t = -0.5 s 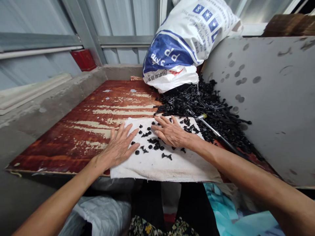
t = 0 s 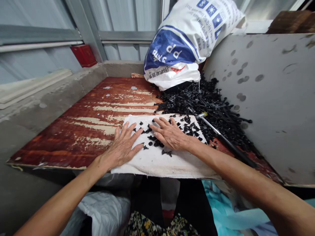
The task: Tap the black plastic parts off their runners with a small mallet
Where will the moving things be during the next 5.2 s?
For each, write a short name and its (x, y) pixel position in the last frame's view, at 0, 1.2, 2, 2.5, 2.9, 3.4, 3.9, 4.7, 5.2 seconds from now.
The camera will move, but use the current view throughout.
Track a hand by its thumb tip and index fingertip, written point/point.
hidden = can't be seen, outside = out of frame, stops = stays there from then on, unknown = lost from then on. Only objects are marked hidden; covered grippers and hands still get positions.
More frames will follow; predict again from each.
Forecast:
small black plastic parts: (165, 133) (165, 132) (168, 132) (168, 133) (166, 133) (166, 132) (169, 132) (172, 131) (173, 132)
left hand: (141, 144)/(141, 130) (137, 152)/(144, 145) (140, 157)/(146, 147) (143, 158)/(149, 148) (144, 152)/(149, 144) (149, 146)/(154, 138) (148, 141)/(152, 136) (153, 149)/(156, 146) (157, 147)/(160, 147)
right hand: (154, 133)/(150, 126) (143, 131)/(141, 132) (153, 138)/(150, 137) (157, 136)/(155, 137) (160, 123)/(157, 126) (172, 131)/(167, 130) (174, 139)/(164, 134) (175, 150)/(167, 146) (184, 146)/(181, 148)

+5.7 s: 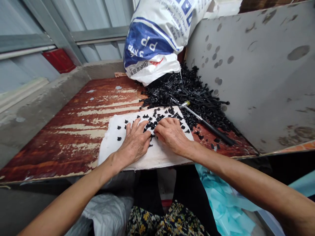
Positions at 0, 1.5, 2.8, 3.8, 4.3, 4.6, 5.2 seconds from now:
small black plastic parts: (155, 123) (154, 126) (152, 127) (153, 127) (149, 127) (151, 127) (154, 127)
left hand: (147, 138)/(150, 139) (135, 131)/(138, 131) (133, 132)/(137, 130) (134, 134)/(137, 134) (130, 145)/(132, 136) (131, 147)/(132, 138) (137, 143)/(140, 143)
right hand: (158, 131)/(157, 133) (145, 135)/(143, 135) (149, 126)/(148, 128) (155, 125)/(153, 125) (148, 124)/(148, 125) (154, 127)/(153, 128) (164, 134)/(162, 135)

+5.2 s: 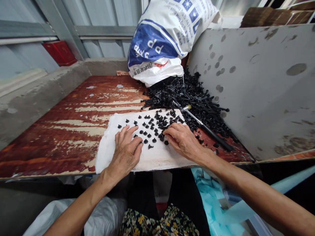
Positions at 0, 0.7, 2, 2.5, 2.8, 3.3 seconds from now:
left hand: (139, 143)/(142, 143) (137, 144)/(139, 140) (140, 145)/(142, 131) (180, 81)/(171, 76) (178, 91)/(178, 88) (193, 82)/(191, 75)
right hand: (167, 136)/(164, 137) (172, 137)/(166, 133) (190, 132)/(183, 124) (205, 128)/(201, 123) (211, 129)/(206, 124) (206, 131)/(203, 124)

